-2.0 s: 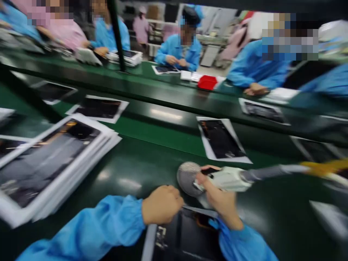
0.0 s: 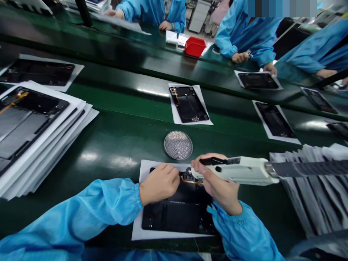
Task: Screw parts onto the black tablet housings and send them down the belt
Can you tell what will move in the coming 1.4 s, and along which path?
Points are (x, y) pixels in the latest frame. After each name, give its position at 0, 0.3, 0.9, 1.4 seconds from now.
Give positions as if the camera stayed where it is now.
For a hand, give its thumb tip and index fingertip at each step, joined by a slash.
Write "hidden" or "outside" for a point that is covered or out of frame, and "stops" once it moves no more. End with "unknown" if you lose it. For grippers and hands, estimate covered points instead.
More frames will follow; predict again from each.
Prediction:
white electric screwdriver: (239, 170) (230, 166) (225, 167) (221, 168)

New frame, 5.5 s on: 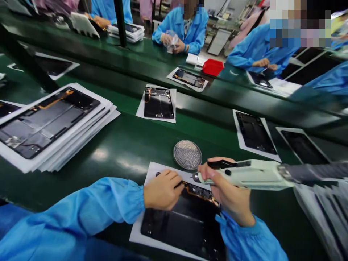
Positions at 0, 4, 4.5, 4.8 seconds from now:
white electric screwdriver: (250, 175) hidden (254, 165) (236, 159)
black tablet housing on white sheet: (182, 220) (146, 96) stops
black tablet housing on white sheet: (159, 103) (179, 209) (183, 215) (178, 209)
left hand: (179, 192)/(181, 186) (181, 179)/(181, 182) (174, 179)/(177, 179) (174, 183)/(173, 184)

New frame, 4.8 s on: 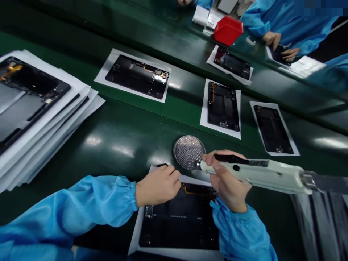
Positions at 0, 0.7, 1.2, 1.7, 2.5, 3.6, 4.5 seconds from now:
white electric screwdriver: (258, 174) (249, 171) (278, 219) (263, 210) (250, 205) (249, 160) (242, 157)
left hand: (174, 184)/(172, 185) (177, 182)/(173, 184) (180, 182)/(177, 182) (182, 186)/(176, 186) (180, 192)/(175, 189) (181, 192)/(181, 187) (180, 193)/(180, 187)
right hand: (213, 163)/(220, 154) (208, 161)/(213, 154) (217, 192)/(223, 182) (208, 190)/(212, 182) (201, 189)/(205, 180) (207, 152)/(214, 145) (206, 150)/(213, 143)

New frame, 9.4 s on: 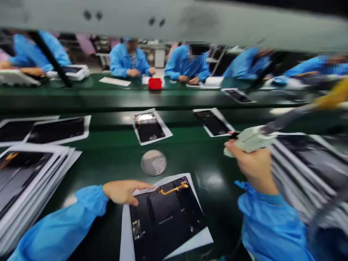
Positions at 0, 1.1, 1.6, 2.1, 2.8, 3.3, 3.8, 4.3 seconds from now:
white electric screwdriver: (253, 139) (161, 147) (161, 147) (170, 161) (174, 173) (174, 173) (169, 160) (164, 147)
black tablet housing on white sheet: (166, 217) (150, 217) (150, 217) (157, 218) (157, 219) (157, 221) (155, 220) (154, 219)
left hand: (138, 211)/(153, 192) (146, 191)/(145, 196) (145, 191)/(145, 196) (151, 192)/(151, 195) (155, 194)/(152, 196) (156, 199)/(154, 199) (155, 200)/(153, 200) (153, 199)/(155, 194)
right hand: (224, 145)/(229, 140) (149, 154)/(150, 149) (149, 155)/(150, 150) (157, 167)/(156, 159) (156, 179)/(156, 171) (156, 180)/(157, 173) unknown

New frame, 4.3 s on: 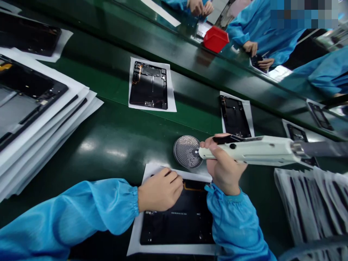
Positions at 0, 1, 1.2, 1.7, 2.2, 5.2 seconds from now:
white electric screwdriver: (253, 150) (237, 146) (237, 147) (268, 168) hidden hidden
black tablet housing on white sheet: (177, 212) (176, 212) (177, 212) (177, 212) (174, 212) (203, 73)
black tablet housing on white sheet: (149, 86) (149, 86) (149, 86) (149, 86) (149, 86) (169, 133)
right hand: (210, 145)/(218, 139) (202, 141)/(209, 139) (203, 142)/(210, 138) (216, 156)/(223, 148) unknown

